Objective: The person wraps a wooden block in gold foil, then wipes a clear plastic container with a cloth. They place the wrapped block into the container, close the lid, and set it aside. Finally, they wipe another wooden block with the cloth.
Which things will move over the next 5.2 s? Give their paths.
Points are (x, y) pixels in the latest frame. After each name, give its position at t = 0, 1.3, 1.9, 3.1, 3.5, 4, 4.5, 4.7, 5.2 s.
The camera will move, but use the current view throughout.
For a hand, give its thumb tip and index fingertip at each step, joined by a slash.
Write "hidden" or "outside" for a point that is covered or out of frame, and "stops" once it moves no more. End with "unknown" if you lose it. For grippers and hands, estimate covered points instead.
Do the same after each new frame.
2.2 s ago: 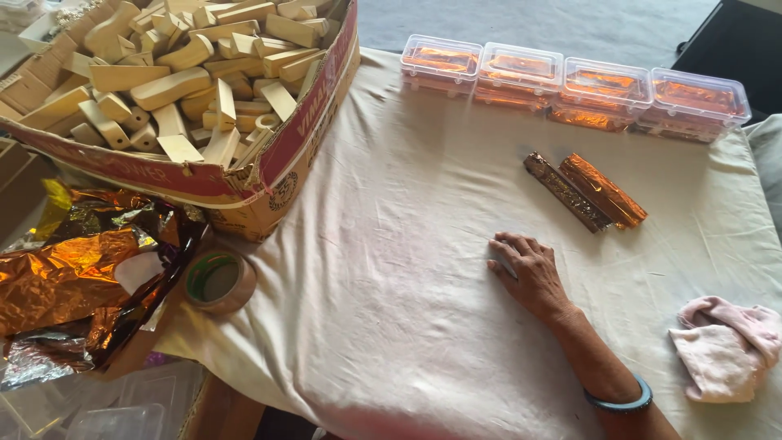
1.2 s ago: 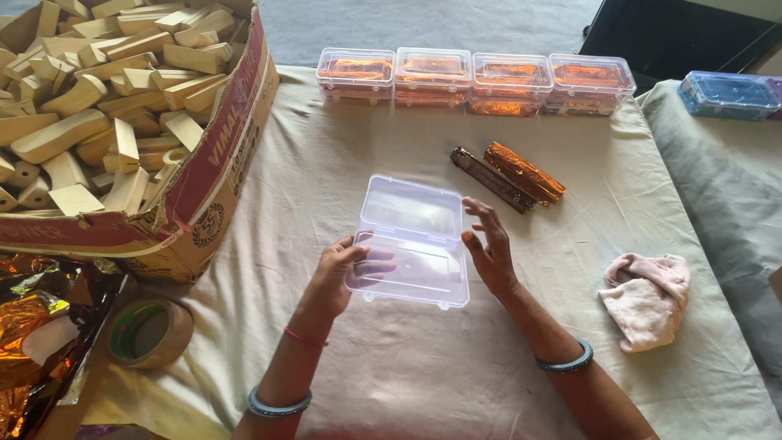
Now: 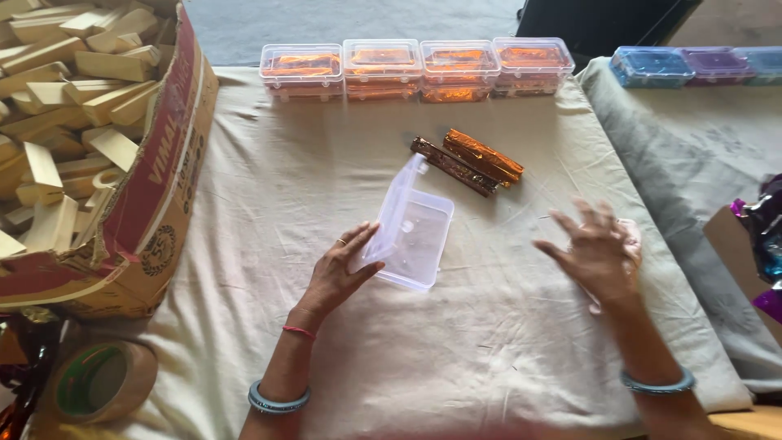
clear plastic hinged container: (407, 230) (364, 241) (368, 243) (366, 237) (363, 245) (357, 238) (361, 239) (363, 234) (355, 239)
pale pink cloth: (621, 257) (375, 192) (373, 193) (436, 197) (366, 186) (358, 170) (309, 209) (293, 204) (354, 202)
left hand: (378, 258)/(374, 221) (354, 262)/(313, 204) (358, 273)/(323, 207) (319, 224)/(334, 222) (309, 222)/(329, 204) (302, 221)/(319, 197) (296, 221)/(317, 197) (294, 221)/(316, 199) (293, 217)/(315, 192)
right hand: (538, 264)/(544, 224) (369, 212)/(363, 195) (369, 219)/(362, 203) (459, 196)/(455, 184) (369, 196)/(369, 176) (368, 190)/(361, 159) (320, 226)/(308, 203) (306, 229)/(294, 198) (358, 201)/(348, 176)

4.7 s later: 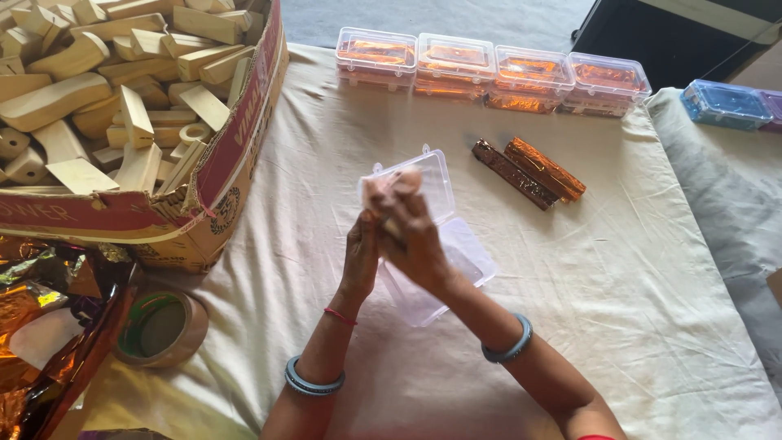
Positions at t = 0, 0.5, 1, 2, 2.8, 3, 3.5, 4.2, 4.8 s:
clear plastic hinged container: (428, 236) (420, 240) (416, 236) (404, 229) (446, 204) (446, 203) (459, 203) (448, 198) (478, 208)
pale pink cloth: (391, 196) (436, 203) (437, 184) (430, 232) (440, 244) (461, 224) (455, 243) (422, 291) (455, 276)
left hand: (365, 214)/(384, 195) (367, 209)/(384, 188) (367, 212)/(380, 189) (363, 208)/(364, 183) (409, 213)/(423, 214) (415, 222)/(424, 216) (423, 226)/(433, 213) (410, 224)/(417, 218) (448, 238)/(447, 216)
right hand: (383, 223)/(380, 190) (429, 203)/(424, 177) (439, 199)/(430, 175) (442, 245)/(432, 223) (418, 271)/(410, 251) (446, 235)/(451, 209) (438, 251)/(446, 246) (421, 279)/(405, 267) (450, 242)/(452, 239)

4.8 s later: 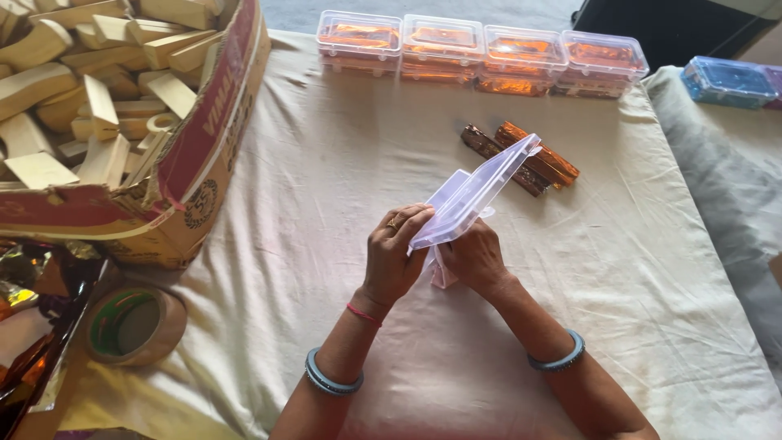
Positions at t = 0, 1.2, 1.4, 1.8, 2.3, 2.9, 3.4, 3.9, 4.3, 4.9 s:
clear plastic hinged container: (464, 199) (464, 204) (459, 204) (444, 188) (445, 192) (456, 192) (370, 181) (394, 190) (421, 215) (434, 204)
pale pink cloth: (445, 269) (447, 262) (446, 266) (438, 303) (418, 283) (467, 247) (479, 209) (470, 225) (463, 242) (430, 275)
left hand: (433, 231)/(433, 208) (430, 229)/(432, 205) (426, 231)/(432, 205) (409, 218)/(417, 210) (409, 222)/(412, 210) (420, 223)/(423, 199) (325, 195)/(357, 190) (342, 189)/(375, 196) (371, 198)/(397, 214) (376, 209)/(400, 200)
right hand: (439, 234)/(442, 231) (436, 224)/(451, 207) (441, 227)/(452, 218) (424, 254)/(422, 249) (411, 276)/(401, 270) (425, 253)/(423, 250) (489, 211)/(479, 190) (485, 198)/(469, 189) (481, 209)/(460, 204) (428, 223)/(397, 240)

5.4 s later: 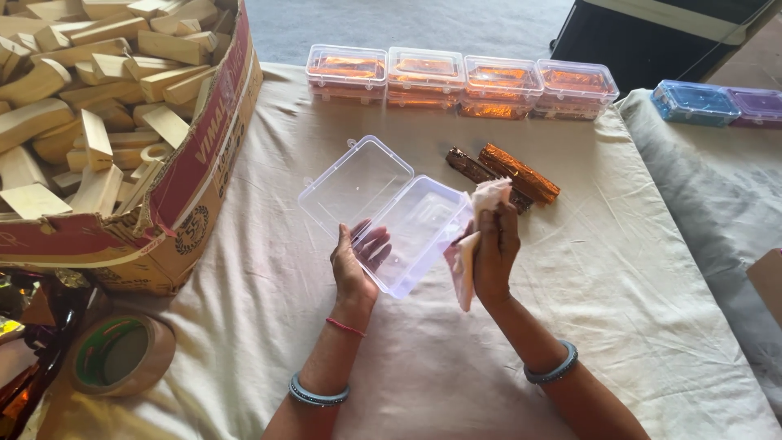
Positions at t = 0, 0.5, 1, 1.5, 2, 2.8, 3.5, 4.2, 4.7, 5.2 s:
clear plastic hinged container: (387, 214) (372, 205) (387, 199) (371, 207) (355, 198) (433, 227) (401, 213) (441, 267) (447, 269) (431, 244)
pale pink cloth: (475, 232) (410, 284) (452, 242) (433, 212) (456, 220) (493, 193) (502, 205) (455, 219) (417, 240) (459, 210)
left hand: (339, 226)/(368, 220) (339, 224)/(354, 216) (377, 228)/(389, 221) (399, 239)/(414, 243) (375, 238)/(377, 233) (433, 275)/(451, 251) (358, 215)/(383, 209) (393, 235)/(426, 232) (401, 238)/(424, 240) (384, 228)/(412, 231)
right hand: (482, 219)/(479, 201) (410, 268)/(426, 222) (427, 243)/(462, 205) (422, 251)/(422, 218) (463, 228)/(471, 205) (481, 209)/(485, 187) (539, 192)/(525, 200) (446, 231)/(447, 206) (422, 264)/(411, 225) (464, 222)/(461, 196)

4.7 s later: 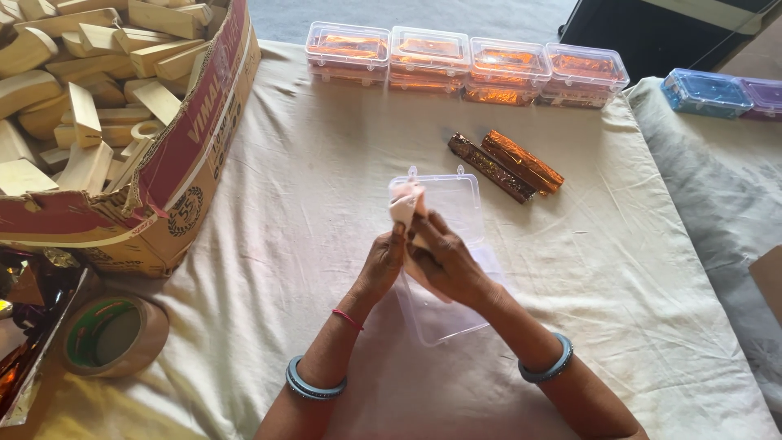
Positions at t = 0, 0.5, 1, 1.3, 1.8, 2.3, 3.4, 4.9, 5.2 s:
clear plastic hinged container: (442, 257) (427, 231) (430, 229) (453, 233) (442, 232) (429, 214) (464, 208) (462, 201) (410, 192)
pale pink cloth: (413, 226) (456, 198) (457, 203) (429, 207) (459, 215) (473, 201) (452, 235) (444, 257) (421, 269)
left hand: (398, 224)/(421, 228) (381, 214)/(409, 218) (385, 212)/(411, 206) (403, 216)/(423, 213) (408, 225)/(418, 202) (399, 221)/(405, 198) (424, 238)/(434, 208) (413, 237)/(430, 207) (382, 212)/(387, 197)
right hand: (418, 250)/(407, 211) (460, 210)/(458, 184) (459, 217)/(451, 184) (430, 242)/(418, 225) (444, 228)/(449, 198) (474, 201)/(471, 183) (438, 234)/(442, 211) (416, 260)/(417, 245) (424, 266)/(413, 253)

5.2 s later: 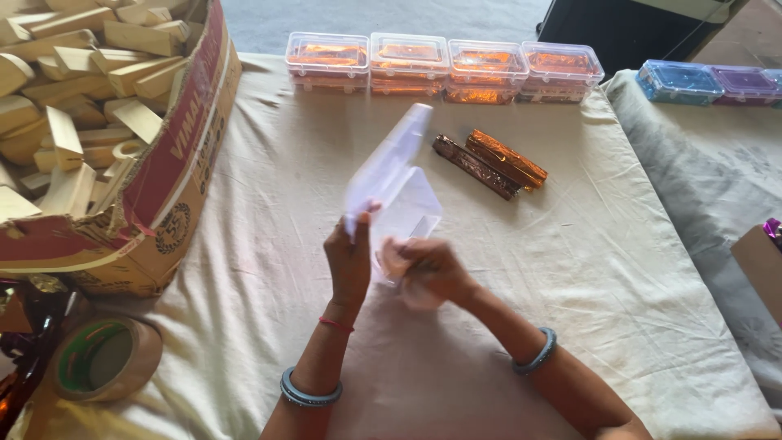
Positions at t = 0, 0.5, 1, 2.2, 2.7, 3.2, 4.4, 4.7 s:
clear plastic hinged container: (393, 196) (381, 197) (368, 190) (418, 249) (424, 247) (427, 253) (422, 262) (423, 259)
pale pink cloth: (409, 271) (426, 229) (408, 270) (415, 192) (399, 234) (516, 198) (425, 206) (520, 231)
left hand: (367, 217)/(371, 201) (345, 218)/(361, 207) (331, 209)/(344, 199) (401, 249)/(396, 225) (400, 250)/(394, 224) (378, 234)/(383, 218) (375, 233)/(383, 206) (371, 228)/(382, 216)
right hand: (412, 267)/(401, 255) (477, 204)/(440, 190) (445, 226)/(396, 234) (422, 213)/(416, 191) (402, 247)/(384, 235) (536, 175)/(523, 171) (427, 222)/(436, 218) (518, 212)/(524, 209)

